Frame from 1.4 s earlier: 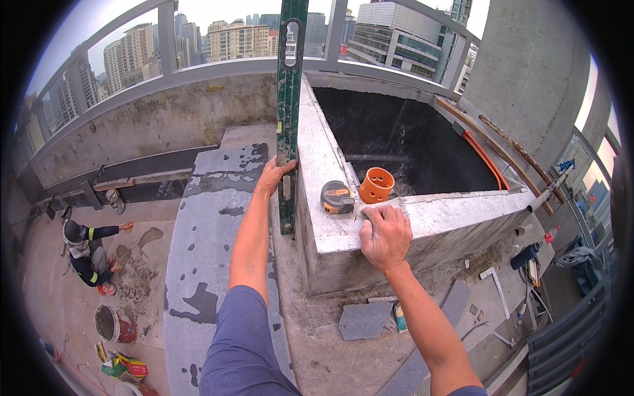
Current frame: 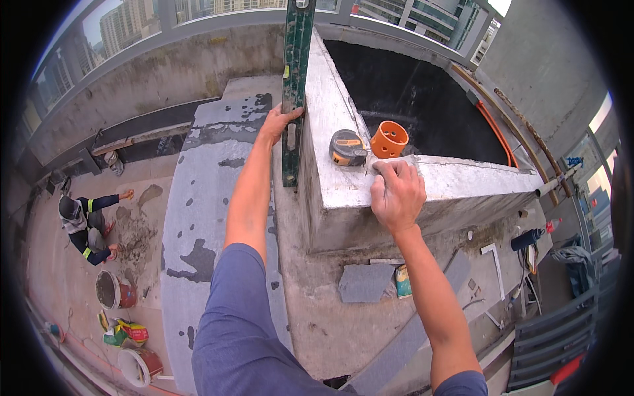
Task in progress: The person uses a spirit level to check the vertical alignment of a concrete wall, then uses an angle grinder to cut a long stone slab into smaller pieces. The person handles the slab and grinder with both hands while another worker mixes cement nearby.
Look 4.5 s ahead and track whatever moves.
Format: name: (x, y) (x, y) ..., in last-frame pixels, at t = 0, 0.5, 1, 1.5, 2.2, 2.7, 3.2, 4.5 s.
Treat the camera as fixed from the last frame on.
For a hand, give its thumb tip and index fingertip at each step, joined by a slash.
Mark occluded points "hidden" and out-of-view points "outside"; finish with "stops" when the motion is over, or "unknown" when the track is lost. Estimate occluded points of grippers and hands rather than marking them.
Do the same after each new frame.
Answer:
green spirit level: (294, 72) (292, 73) (150, 87) (198, 351) (424, 311) (447, 311) (444, 306) outside
left hand: (302, 110)/(299, 104) (299, 106)/(295, 101) (185, 108)/(180, 110) outside/(206, 393) (446, 343)/(421, 320) (338, 383)/(336, 373) outside outside
right hand: (378, 181)/(379, 168) (376, 183)/(377, 170) (377, 169)/(379, 158) (394, 164)/(395, 151) outside/(368, 381) (417, 367)/(416, 353) (425, 343)/(407, 333) outside

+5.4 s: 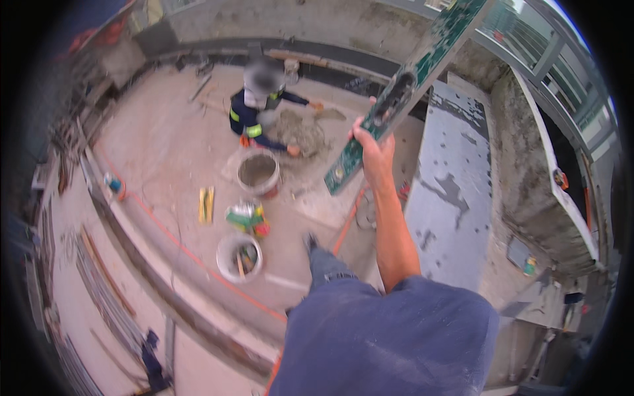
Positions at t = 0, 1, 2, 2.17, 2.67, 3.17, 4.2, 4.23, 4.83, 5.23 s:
green spirit level: (436, 51) (423, 23) (500, 40) (515, 53) (533, 79) (533, 77) stops
left hand: (273, 334)/(276, 335) (389, 59)/(388, 59) (498, 46)/(499, 44) (514, 58)/(514, 57) (532, 82)/(533, 81) (530, 87)/(530, 86) (533, 81)/(531, 77) (533, 80)/(531, 75) (531, 85)/(530, 82) (529, 85)/(528, 83)
right hand: (372, 133)/(388, 106) (403, 84)/(415, 83) (492, 137)/(498, 142) (491, 148)/(498, 155) (487, 147)/(495, 154) stops

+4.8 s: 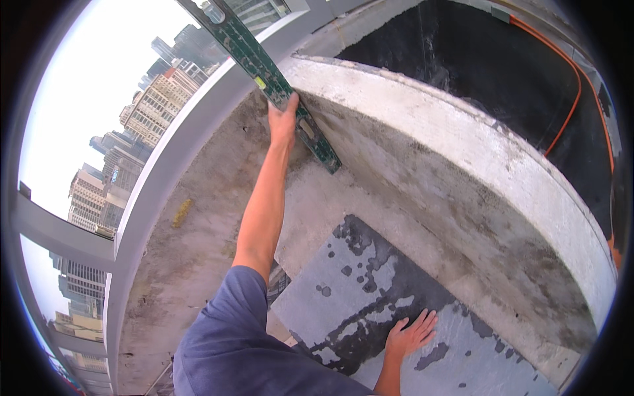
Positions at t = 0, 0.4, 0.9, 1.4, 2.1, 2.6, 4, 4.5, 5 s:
green spirit level: (267, 79) (263, 80) (245, 82) (259, 78) stops
left hand: (294, 93)/(283, 88) (291, 95)/(285, 94) (276, 96)/(272, 93) (286, 98)/(277, 96) (290, 100)/(284, 98) stops

